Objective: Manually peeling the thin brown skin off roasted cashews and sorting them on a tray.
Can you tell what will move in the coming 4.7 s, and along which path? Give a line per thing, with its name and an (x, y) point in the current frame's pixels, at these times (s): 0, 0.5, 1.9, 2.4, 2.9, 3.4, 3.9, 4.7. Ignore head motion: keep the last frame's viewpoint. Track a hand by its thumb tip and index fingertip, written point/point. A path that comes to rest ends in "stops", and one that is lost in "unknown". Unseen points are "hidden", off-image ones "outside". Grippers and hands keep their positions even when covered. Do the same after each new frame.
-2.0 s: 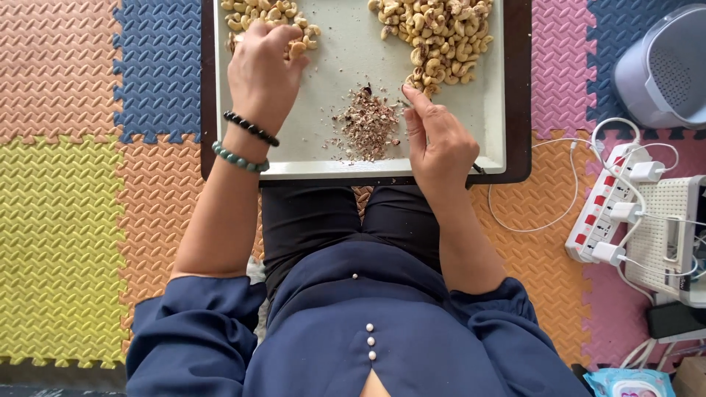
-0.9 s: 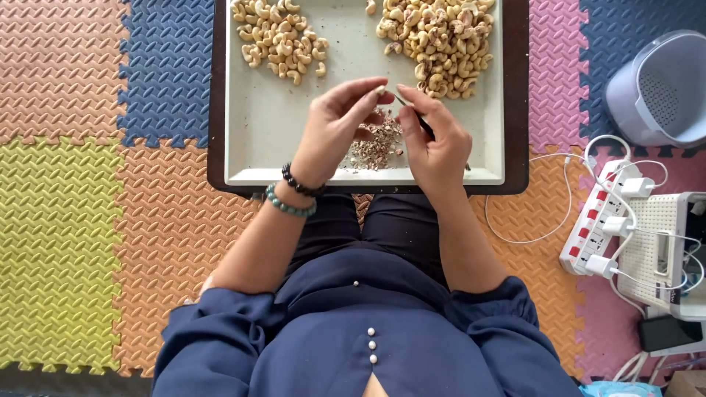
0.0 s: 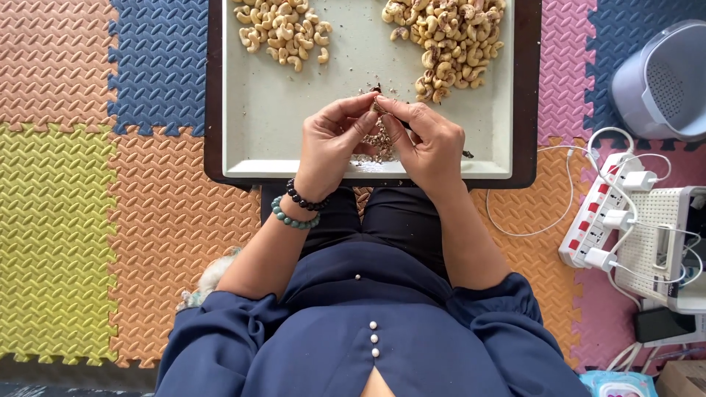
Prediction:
left hand: (373, 114)/(372, 95) (376, 119)/(374, 103) (374, 112)/(371, 97) (378, 117)/(371, 105) (381, 121)/(375, 106) (379, 119)/(370, 104) (377, 119)/(370, 103) (377, 118)/(366, 110)

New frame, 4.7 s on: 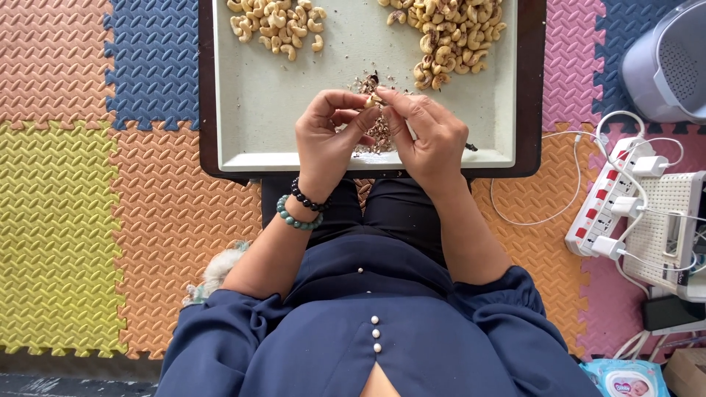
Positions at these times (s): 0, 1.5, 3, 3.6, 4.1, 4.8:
small dark-handled peeling knife: (425, 124) (432, 118) (414, 112) stops
left hand: (375, 109)/(363, 101) (397, 18)/(391, 3) (363, 95)/(363, 64) stops
right hand: (387, 108)/(379, 95) (394, 96)/(392, 79) (371, 93)/(369, 69) (377, 95)/(371, 76) (382, 93)/(371, 75) (373, 96)/(365, 84)

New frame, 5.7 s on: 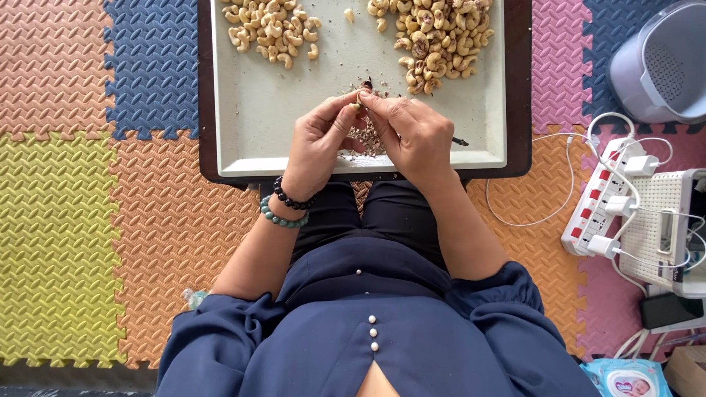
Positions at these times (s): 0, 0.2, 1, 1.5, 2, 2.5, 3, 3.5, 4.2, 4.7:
left hand: (352, 110)/(360, 91) (349, 107)/(361, 94) (351, 108)/(358, 82) (353, 109)/(348, 81) (358, 111)/(352, 84) (358, 114)/(352, 84) (358, 114)/(357, 91) (357, 111)/(358, 88) (349, 109)/(362, 92) (352, 107)/(353, 84)

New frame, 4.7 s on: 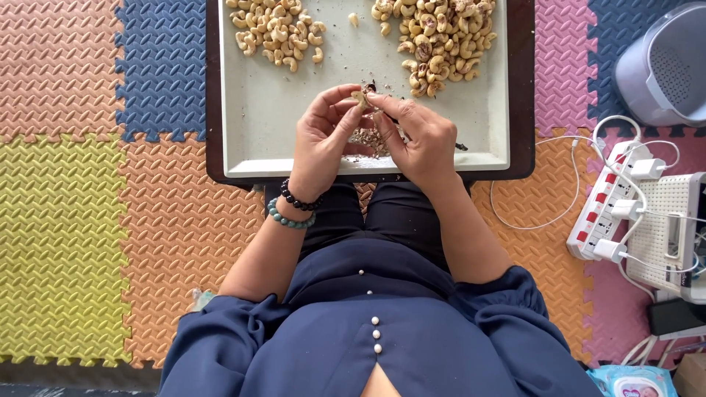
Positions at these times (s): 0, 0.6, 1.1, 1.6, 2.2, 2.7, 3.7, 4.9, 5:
curved cashew with patchy brown skin: (360, 99) (358, 98) (362, 102) (364, 105) (365, 105) (365, 106) (364, 108) stops
left hand: (356, 108)/(357, 84) (357, 108)/(355, 88) (359, 111)/(357, 91) (361, 112)/(362, 94) (356, 112)/(362, 90) (362, 113)/(364, 92) (362, 119)/(360, 94) (368, 121)/(362, 98) (368, 123)/(363, 100)

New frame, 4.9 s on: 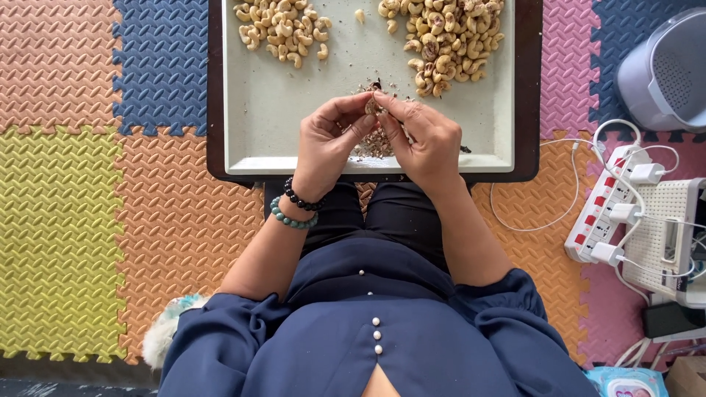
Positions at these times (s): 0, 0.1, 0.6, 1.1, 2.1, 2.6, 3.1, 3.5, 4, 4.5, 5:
left hand: (373, 119)/(368, 95) (373, 120)/(368, 97) (366, 116)/(371, 97) (370, 120)/(369, 101) (365, 112)/(369, 96) (354, 103)/(361, 92) (356, 103)/(365, 96) (365, 113)/(371, 93) (374, 120)/(366, 89) (377, 125)/(369, 95) (371, 123)/(368, 94)

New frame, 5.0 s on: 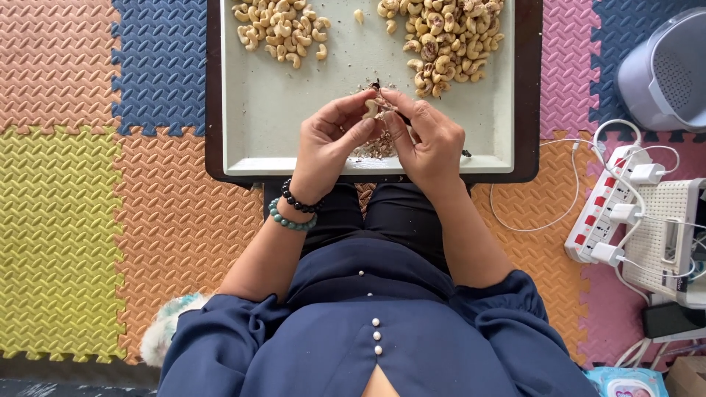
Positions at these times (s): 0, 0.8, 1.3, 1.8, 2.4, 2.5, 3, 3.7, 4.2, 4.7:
small pale cashew: (359, 17) (359, 17) (359, 17) (359, 17) (359, 17) (359, 17) (359, 17) (359, 17) (365, 14) (340, 78)
left hand: (370, 123)/(367, 93) (368, 124)/(371, 96) (372, 124)/(365, 91) (370, 122)/(364, 95) (372, 128)/(361, 98) (372, 129)/(361, 101) (371, 129)/(363, 99) (306, 44)/(302, 36) (359, 18)/(361, 11) (335, 52)/(332, 39)
right hand: (388, 111)/(383, 95) (388, 112)/(382, 103) (382, 115)/(376, 104) (376, 123)/(374, 104) (379, 122)/(370, 106) (378, 121)/(366, 106) (392, 115)/(382, 99) (390, 111)/(388, 96) (395, 109)/(393, 92) (402, 105)/(401, 89)

